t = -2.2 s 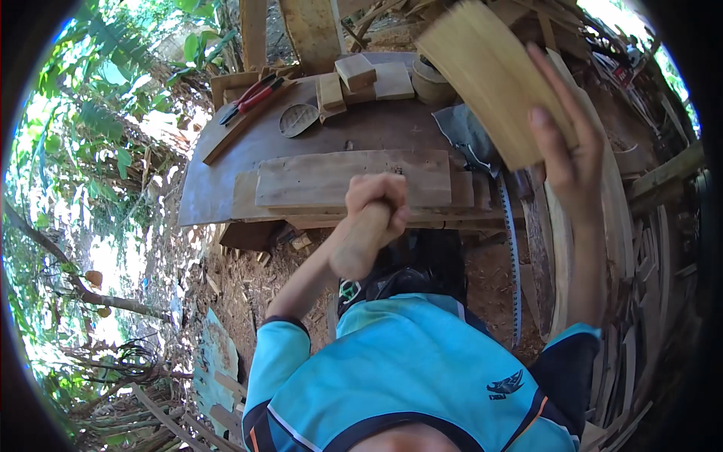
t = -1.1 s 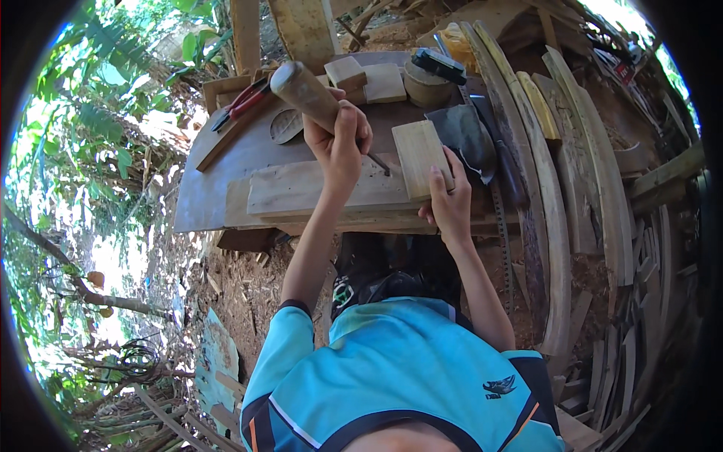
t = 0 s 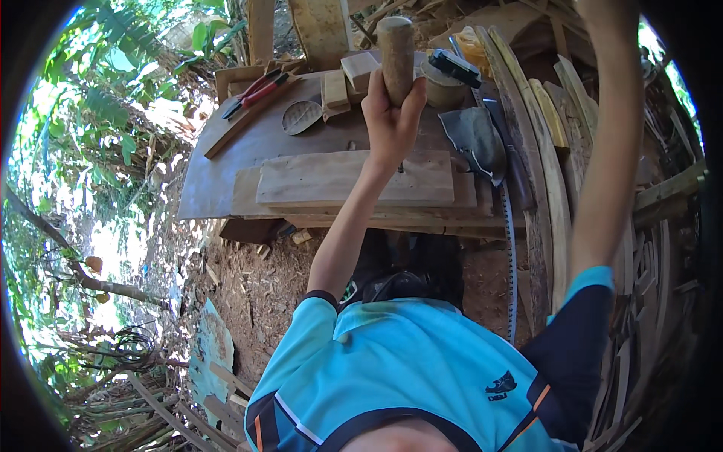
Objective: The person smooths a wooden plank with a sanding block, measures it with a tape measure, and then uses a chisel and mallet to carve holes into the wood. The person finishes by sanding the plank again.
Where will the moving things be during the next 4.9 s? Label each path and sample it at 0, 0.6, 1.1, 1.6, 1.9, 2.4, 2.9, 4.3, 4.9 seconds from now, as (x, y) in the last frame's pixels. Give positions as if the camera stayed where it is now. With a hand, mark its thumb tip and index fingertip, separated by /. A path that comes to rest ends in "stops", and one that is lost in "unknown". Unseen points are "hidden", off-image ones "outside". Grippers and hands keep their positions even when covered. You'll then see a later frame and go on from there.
wooden-handled chisel: (398, 90) (400, 88) (402, 86) (395, 77) (371, 87) (354, 92) (357, 96) (417, 104) (435, 97)
wooden block mallet: hidden hidden (431, 5) (424, 134) (435, 132) (436, 133) (437, 133) (425, 2) (536, 116)
left hand: (419, 84)/(406, 85) (417, 80)/(407, 81) (424, 80)/(411, 85) (413, 79)/(406, 78) (388, 73)/(382, 78) (343, 55)/(359, 82) (307, 73)/(371, 86) (403, 95)/(436, 114) (425, 78)/(448, 109)

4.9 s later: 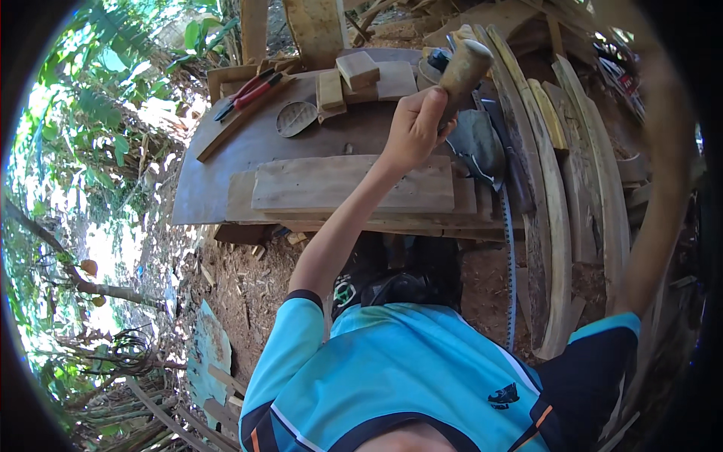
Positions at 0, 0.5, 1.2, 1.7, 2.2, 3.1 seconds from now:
wooden-handled chisel: (447, 102) (494, 125) (365, 93) (361, 100) (348, 104) (376, 104)
wooden block mallet: (554, 133) (567, 167) (529, 198) (530, 206) (517, 206) (509, 207)
left hand: (439, 82)/(460, 115) (514, 125)/(504, 141) (356, 59)/(380, 71) (352, 69)/(374, 88) (340, 82)/(358, 93) (395, 88)/(395, 94)
right hand: (581, 29)/outside (590, 202)/(595, 182) (555, 224)/(555, 204) (550, 228)/(554, 209) (537, 226)/(540, 206) (531, 225)/(536, 204)

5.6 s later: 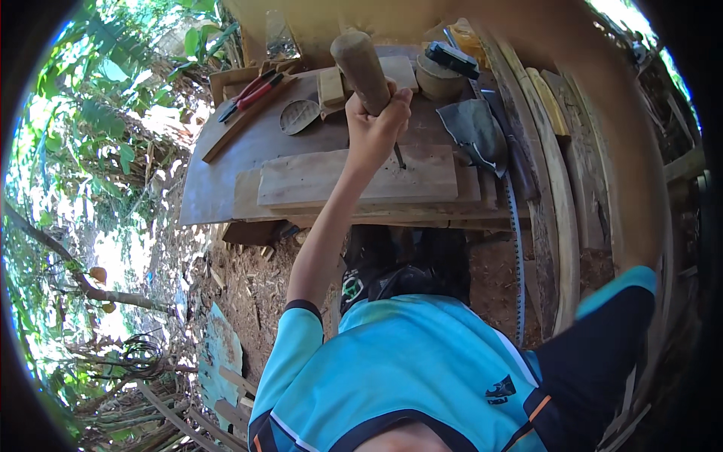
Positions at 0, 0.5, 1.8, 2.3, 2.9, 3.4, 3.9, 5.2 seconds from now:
wooden-handled chisel: (376, 99) (323, 145) hidden (339, 133) (500, 133) (469, 173) (455, 128) (482, 129)
wooden block mallet: (339, 14) (454, 107) (445, 122) stops
wooden plank with chiseled hole: (367, 181) (367, 181) (294, 161) (295, 118) (225, 150) (252, 139) (245, 145) (332, 187)
left hand: (401, 88)/(390, 92) (300, 119)/(305, 129) (193, 187)/(172, 137) outside (49, 207)/(70, 139) (103, 142)/(114, 101) (99, 158)/(116, 93) (233, 219)/(236, 212)
right hand: outside (486, 106)/(484, 87) (393, 201)/(404, 121) (339, 137)/(344, 127) (511, 103)/(488, 80) (482, 175)/(461, 156) (466, 100)/(450, 118) (524, 116)/(496, 81)

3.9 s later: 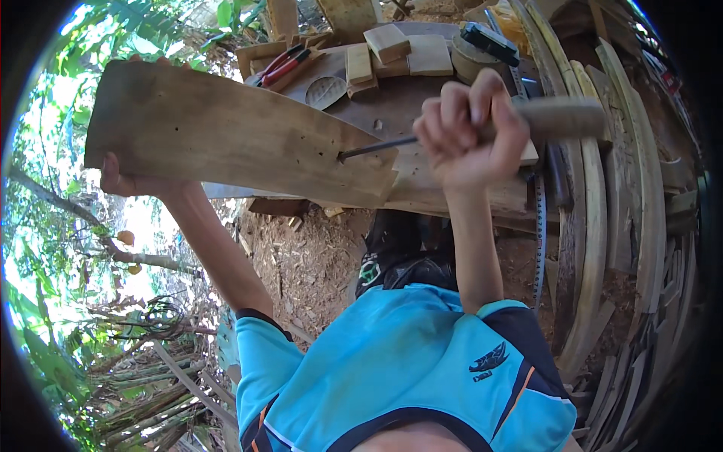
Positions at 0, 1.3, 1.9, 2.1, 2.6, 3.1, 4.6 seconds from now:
wooden-handled chisel: (480, 128) (513, 133) (471, 138) (470, 136) (494, 168) (465, 147) (442, 262)
wooden plank with chiseled hole: (249, 136) (354, 172) (371, 179) (370, 179) (361, 179) hidden (366, 178)
left hand: (104, 157)/(122, 86) (251, 198)/(255, 190) (276, 203)/(277, 192) (276, 202)/(277, 193) (410, 205)/(390, 138) unknown
right hand: (496, 97)/(476, 114) (562, 126)/(534, 76) (472, 106)/(474, 113) (464, 104)/(468, 114) (468, 125)/(494, 122) (443, 133)/(473, 129) (415, 254)/(432, 261)

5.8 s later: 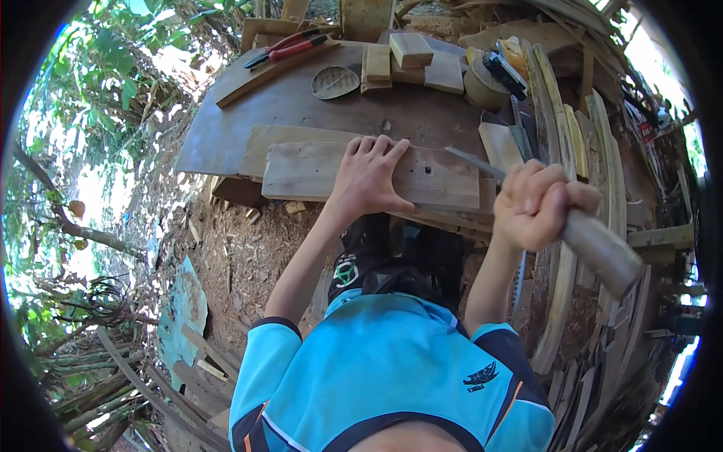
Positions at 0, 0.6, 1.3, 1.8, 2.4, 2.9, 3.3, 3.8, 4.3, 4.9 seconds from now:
wooden-handled chisel: (548, 209) (480, 229) (492, 106) (556, 200) (555, 223) (553, 220) (549, 222) (528, 209) (481, 205) (456, 218)
wooden plank with chiseled hole: (371, 173) (368, 174) (371, 173) (363, 144) (378, 144) (361, 155) (354, 133) (382, 144) (372, 141) (373, 141)
left hand: (411, 207)/(406, 142) (410, 207)/(405, 143) (408, 205)/(406, 141) (408, 163)/(400, 119) (336, 175)/(370, 144) (323, 176)/(354, 142) (326, 161)/(343, 122) (371, 162)/(390, 111) (372, 163)/(383, 112) (370, 161)/(374, 113)
right hand: (549, 175)/(559, 187) (445, 210)/(463, 218) (489, 71)/(496, 82) (563, 169)/(567, 177) (553, 194)/(553, 201) (551, 194)/(551, 201) (548, 196)/(548, 200) (519, 201)/(519, 197) (468, 202)/(475, 193) (439, 226)/(448, 212)

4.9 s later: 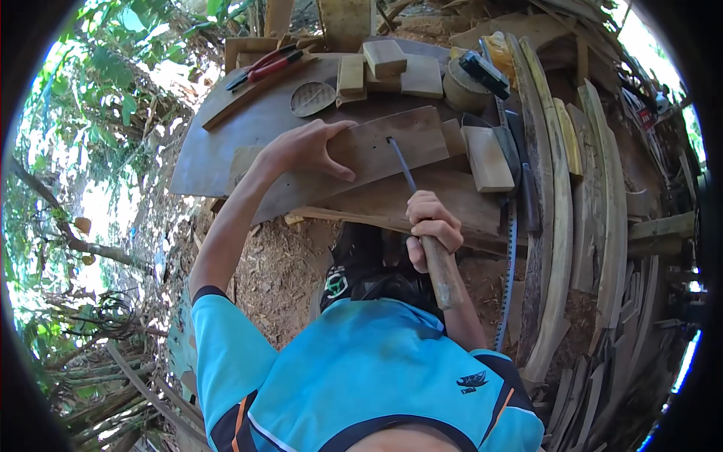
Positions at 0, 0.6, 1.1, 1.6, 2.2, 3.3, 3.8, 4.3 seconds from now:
wooden-handled chisel: (429, 232) (440, 232) (477, 191) (430, 76) (565, 237) (420, 195) (420, 195) hidden
wooden plank with chiseled hole: (350, 156) (350, 163) (345, 167) (354, 163) (323, 117) (279, 125) (291, 114) (313, 101)
dark gray sandpaper sheet: (508, 149) (508, 149) (508, 149) (508, 149) (508, 149) (501, 144) (468, 170) (435, 126)
left hand: (347, 176)/(351, 126) (352, 181)/(353, 126) (355, 188)/(354, 125) (352, 184)/(356, 128) (310, 148)/(303, 110) (267, 158)/(257, 124) (280, 132)/(281, 94) (308, 114)/(314, 79)
right hand: (410, 242)/(419, 226) (426, 240)/(433, 230) (480, 194)/(476, 187) (413, 33)/(417, 51) (602, 223)/(606, 217) (503, 144)/(509, 133) (470, 150)/(480, 133) (442, 138)/(443, 112)

